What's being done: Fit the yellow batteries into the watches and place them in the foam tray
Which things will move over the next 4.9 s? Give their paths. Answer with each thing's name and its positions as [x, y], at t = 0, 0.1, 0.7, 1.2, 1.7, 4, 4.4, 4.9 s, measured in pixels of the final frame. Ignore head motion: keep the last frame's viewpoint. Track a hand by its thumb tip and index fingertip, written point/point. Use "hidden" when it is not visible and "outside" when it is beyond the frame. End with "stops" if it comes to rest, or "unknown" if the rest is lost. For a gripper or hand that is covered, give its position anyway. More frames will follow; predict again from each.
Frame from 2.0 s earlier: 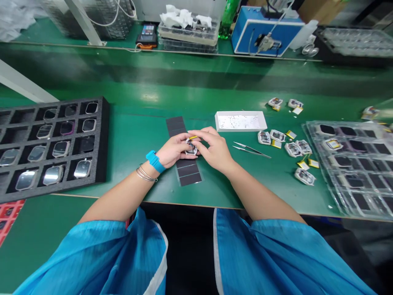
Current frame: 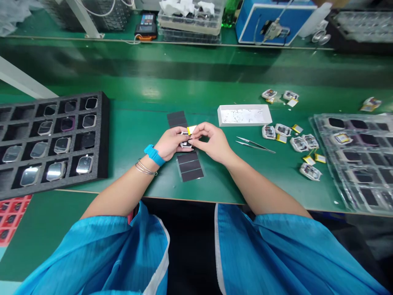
smartwatch with yellow battery: [187, 141] [186, 141] [187, 141] [188, 141] [185, 137] [2, 181] stops
smartwatch with yellow battery: [269, 95] [269, 95] [269, 95] [269, 95] [269, 95] [232, 81] [195, 142] [205, 131]
left hand: [191, 137]/[189, 133] [192, 138]/[190, 134] [191, 138]/[189, 133] [194, 142]/[193, 133] [187, 129]/[190, 125] unknown
right hand: [190, 142]/[194, 135] [190, 142]/[194, 135] [189, 140]/[193, 126] [194, 132]/[194, 131] [189, 137]/[183, 138] [222, 96]/[224, 74] [190, 144]/[184, 124] [191, 138]/[190, 139]

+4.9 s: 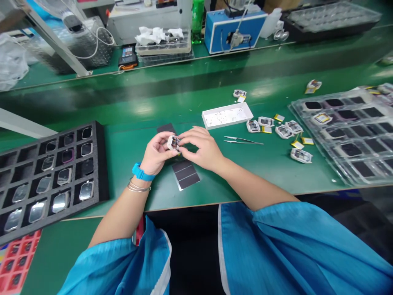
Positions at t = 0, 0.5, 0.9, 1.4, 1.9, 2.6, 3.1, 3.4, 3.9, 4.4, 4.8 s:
smartwatch with yellow battery: [174, 143] [174, 143] [174, 142] [175, 144] [177, 145] [177, 148] [170, 141] [174, 145] [182, 152] [158, 142] [159, 143]
left hand: [180, 153]/[173, 136] [182, 153]/[171, 137] [183, 152]/[170, 137] [178, 149]/[173, 135] [180, 152]/[175, 137] [178, 151]/[178, 139] [172, 143]/[170, 134] [174, 145]/[177, 138] [181, 152]/[185, 145] [163, 138]/[163, 134] [162, 139]/[161, 136]
right hand: [179, 147]/[178, 149] [179, 147]/[177, 150] [179, 146]/[177, 150] [212, 120]/[209, 119] [184, 143]/[182, 145] [177, 146]/[178, 137] [182, 142]/[182, 133] [186, 144]/[184, 134] [181, 143]/[177, 138] [172, 143]/[170, 143] [172, 152]/[170, 153]

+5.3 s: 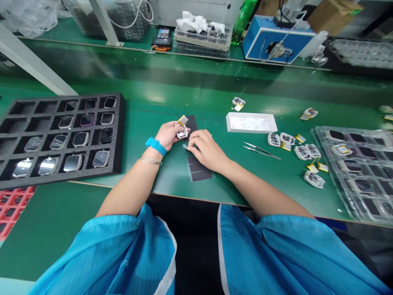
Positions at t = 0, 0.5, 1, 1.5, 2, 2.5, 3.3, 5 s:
smartwatch with yellow battery: [182, 131] [194, 143] [193, 143] [192, 141] [195, 142] [193, 138] [195, 136] hidden
smartwatch with yellow battery: [238, 102] [238, 102] [238, 102] [238, 102] [238, 102] [238, 102] [238, 102] [212, 98]
left hand: [185, 128]/[185, 125] [200, 141]/[199, 140] [197, 139]/[197, 138] [198, 138]/[199, 135] [202, 142]/[204, 136] [194, 132]/[200, 129] [201, 136]/[202, 125] [53, 110]/[47, 105]
right hand: [188, 146]/[189, 148] [199, 141]/[204, 140] [196, 142]/[202, 141] [197, 140]/[199, 135] [203, 132]/[203, 135] [198, 138]/[191, 140] [198, 141]/[197, 125] [214, 102]/[218, 91]

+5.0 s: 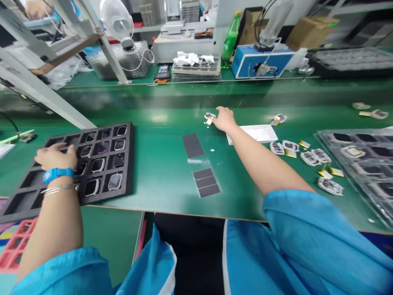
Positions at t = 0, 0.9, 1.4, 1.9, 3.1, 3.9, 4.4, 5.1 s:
smartwatch with yellow battery: [210, 117] [184, 137] [183, 137] [190, 141] [217, 151] [214, 146] stops
left hand: [79, 144]/[74, 141] [198, 145]/[193, 130] [167, 133]/[166, 130] [198, 145]/[196, 142] [216, 161]/[211, 144] [209, 154]/[207, 136] [214, 162]/[206, 141] [215, 159]/[206, 141]
right hand: [213, 120]/[215, 110] [211, 138]/[208, 131] [181, 143]/[179, 132] [196, 144]/[182, 135] [215, 147]/[212, 150] [212, 149]/[210, 149] [209, 153]/[207, 153] [211, 151]/[208, 155]

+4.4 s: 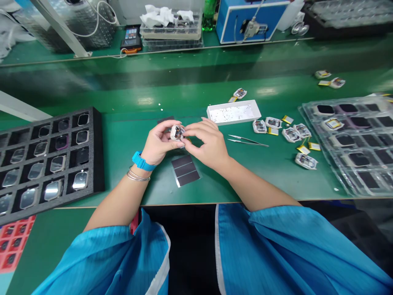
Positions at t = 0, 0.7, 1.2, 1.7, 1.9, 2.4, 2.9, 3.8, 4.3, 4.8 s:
smartwatch with yellow battery: [177, 134] [178, 133] [177, 133] [180, 135] [178, 134] [173, 130] [184, 143] [164, 134] [168, 137] [171, 137]
left hand: [186, 148]/[179, 125] [187, 145]/[179, 124] [180, 139]/[176, 125] [183, 142]/[179, 127] [180, 140]/[176, 125] [176, 133]/[173, 123] [185, 144]/[187, 136] [167, 130]/[165, 128] [171, 132]/[169, 131] [174, 133]/[171, 132]
right hand: [183, 138]/[181, 139] [185, 136]/[182, 140] [217, 108]/[216, 113] [189, 134]/[187, 137] [185, 134]/[186, 128] [189, 131]/[189, 123] [183, 134]/[182, 126] [181, 172]/[173, 155] [185, 143]/[182, 144] [184, 143]/[182, 143]

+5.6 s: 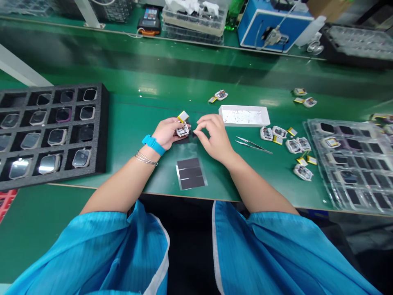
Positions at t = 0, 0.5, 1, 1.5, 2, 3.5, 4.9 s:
smartwatch with yellow battery: [182, 129] [187, 134] [187, 135] [187, 135] [189, 136] [190, 127] outside
smartwatch with yellow battery: [220, 95] [220, 95] [220, 95] [220, 95] [220, 95] [220, 95] [187, 96]
left hand: [186, 125]/[183, 123] [192, 130]/[193, 127] [193, 132]/[194, 129] [193, 132]/[194, 130] [195, 132]/[195, 128] [200, 130]/[194, 114] outside
right hand: [195, 131]/[194, 134] [191, 134]/[198, 129] [190, 136]/[198, 130] [191, 136]/[198, 130] [192, 132]/[199, 122] [189, 132]/[193, 113] [186, 91]/[199, 89]

